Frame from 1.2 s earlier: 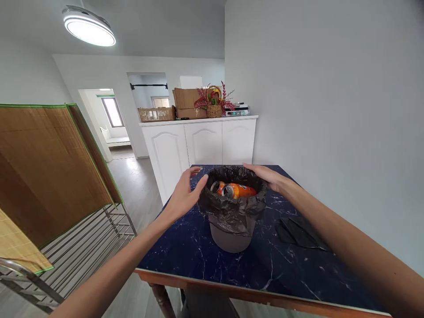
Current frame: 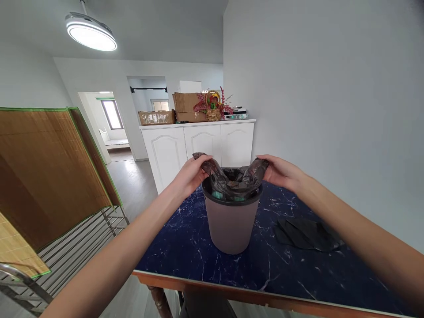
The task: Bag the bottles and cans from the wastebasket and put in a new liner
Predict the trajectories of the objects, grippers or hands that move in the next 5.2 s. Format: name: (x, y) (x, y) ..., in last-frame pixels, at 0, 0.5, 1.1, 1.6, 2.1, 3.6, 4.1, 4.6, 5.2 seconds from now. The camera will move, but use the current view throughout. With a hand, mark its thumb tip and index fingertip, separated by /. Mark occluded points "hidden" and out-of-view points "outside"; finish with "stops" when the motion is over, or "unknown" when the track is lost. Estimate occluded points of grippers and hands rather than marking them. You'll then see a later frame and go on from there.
black trash bag with bottles and cans: (232, 181) (230, 167) (200, 122) (118, 171) (142, 219) hidden (157, 220) (166, 216) (190, 232)
left hand: (215, 156)/(210, 160) (211, 135)/(207, 136) (115, 61)/(102, 61) unknown
right hand: (255, 159)/(256, 159) (257, 139)/(259, 138) (267, 56)/(279, 60) (199, 83)/(207, 96) (185, 178)/(186, 186) (217, 207)/(213, 209) (199, 199)/(208, 183) (229, 185)/(234, 170) (267, 192)/(259, 191)

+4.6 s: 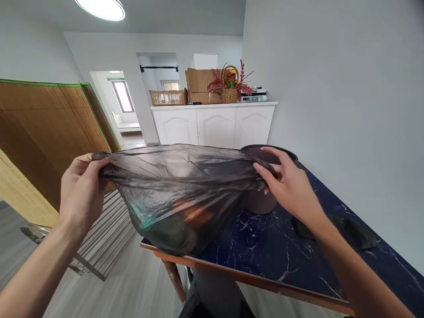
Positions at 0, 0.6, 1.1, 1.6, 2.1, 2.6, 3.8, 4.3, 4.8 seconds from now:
black trash bag with bottles and cans: (182, 196) (209, 216) (222, 237) (216, 248) (215, 258) (218, 254) (210, 248) (207, 244) (211, 252)
left hand: (111, 162)/(101, 159) (128, 176)/(134, 179) (169, 173)/(163, 192) (207, 216)/(204, 203) (213, 211)/(218, 209) (214, 221)/(193, 181) (179, 228)/(186, 219) (172, 190)/(186, 195) (202, 202)/(198, 211)
right hand: (255, 167)/(259, 152) (302, 178)/(289, 177) (284, 170)/(280, 190) (227, 215)/(212, 194) (193, 236)/(204, 187) (205, 203)/(205, 214) (247, 180)/(242, 177) (246, 179)/(241, 179) unknown

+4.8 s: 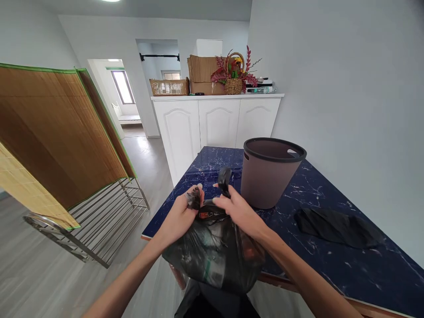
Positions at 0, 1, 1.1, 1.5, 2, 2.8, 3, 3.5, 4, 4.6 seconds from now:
left hand: (204, 196)/(200, 205) (201, 196)/(202, 212) (195, 190)/(198, 206) (202, 193)/(204, 209) (213, 207)/(212, 218) (210, 204)/(202, 217) (208, 191)/(209, 218) (215, 185)/(216, 198) (204, 190)/(202, 201) (215, 225)/(216, 215)

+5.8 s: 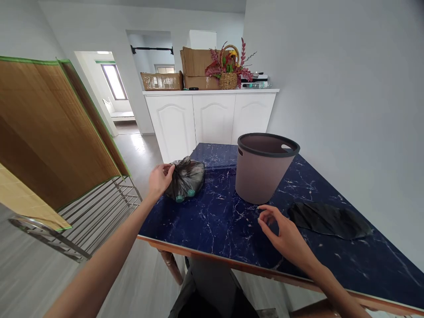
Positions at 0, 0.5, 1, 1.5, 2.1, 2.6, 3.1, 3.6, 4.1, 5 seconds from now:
mauve plastic wastebasket: (264, 168) (264, 168) (261, 169) (279, 165) stops
empty black bin liner: (329, 220) (329, 220) (329, 220) (329, 220) (302, 235) hidden hidden (292, 248) hidden hidden
left hand: (173, 166)/(171, 168) (193, 210)/(192, 216) (191, 210)/(190, 217) (191, 207)/(189, 214) (192, 209)/(190, 216) (214, 256)/(216, 260) (207, 244)/(205, 245) (205, 232)/(204, 216) (217, 188)/(215, 197) (185, 162)/(181, 152)
right hand: (260, 220)/(258, 210) (275, 167)/(279, 149) (273, 163)/(273, 156) (305, 197)/(305, 190) (278, 238)/(280, 243) (280, 227)/(268, 214) (289, 228)/(279, 219) (302, 232)/(285, 211) (300, 230)/(283, 220) (254, 206)/(255, 197)

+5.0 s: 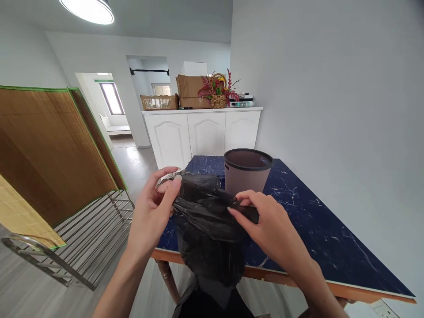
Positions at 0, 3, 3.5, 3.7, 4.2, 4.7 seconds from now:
empty black bin liner: (211, 223) (254, 170) (263, 179) (263, 177) (252, 166) (256, 180)
left hand: (182, 178)/(179, 170) (208, 157)/(205, 152) (195, 144)/(192, 139) (206, 150)/(203, 145) (191, 163)/(193, 156) (231, 184)/(231, 183)

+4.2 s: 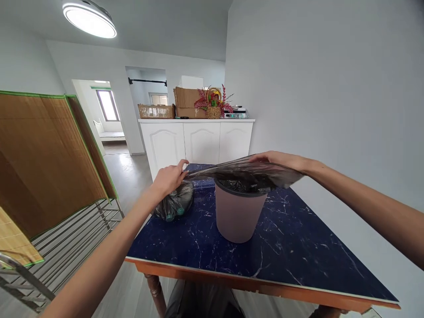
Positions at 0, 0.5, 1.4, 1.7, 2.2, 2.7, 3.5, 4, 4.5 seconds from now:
black trash bag with bottles and cans: (175, 202) (175, 202) (175, 202) (175, 202) (175, 202) (175, 202) (186, 194) (186, 197) (185, 198)
mauve plastic wastebasket: (238, 212) (238, 212) (238, 212) (238, 212) (238, 212) (238, 212) (238, 212) (251, 212) (285, 197)
empty black bin liner: (245, 175) (249, 189) (242, 185) (242, 189) (242, 190) (242, 192) (242, 192) (259, 187) (292, 177)
left hand: (187, 172)/(189, 164) (226, 192)/(226, 191) (207, 167)/(201, 167) (210, 180)/(207, 178) (232, 199)/(213, 171) (177, 189)/(169, 179) (193, 198)/(188, 190) (178, 205)/(177, 201) (183, 223)/(183, 227)
right hand: (254, 171)/(245, 169) (267, 211)/(249, 159) (252, 155)/(244, 157) (252, 162)/(244, 174) unknown

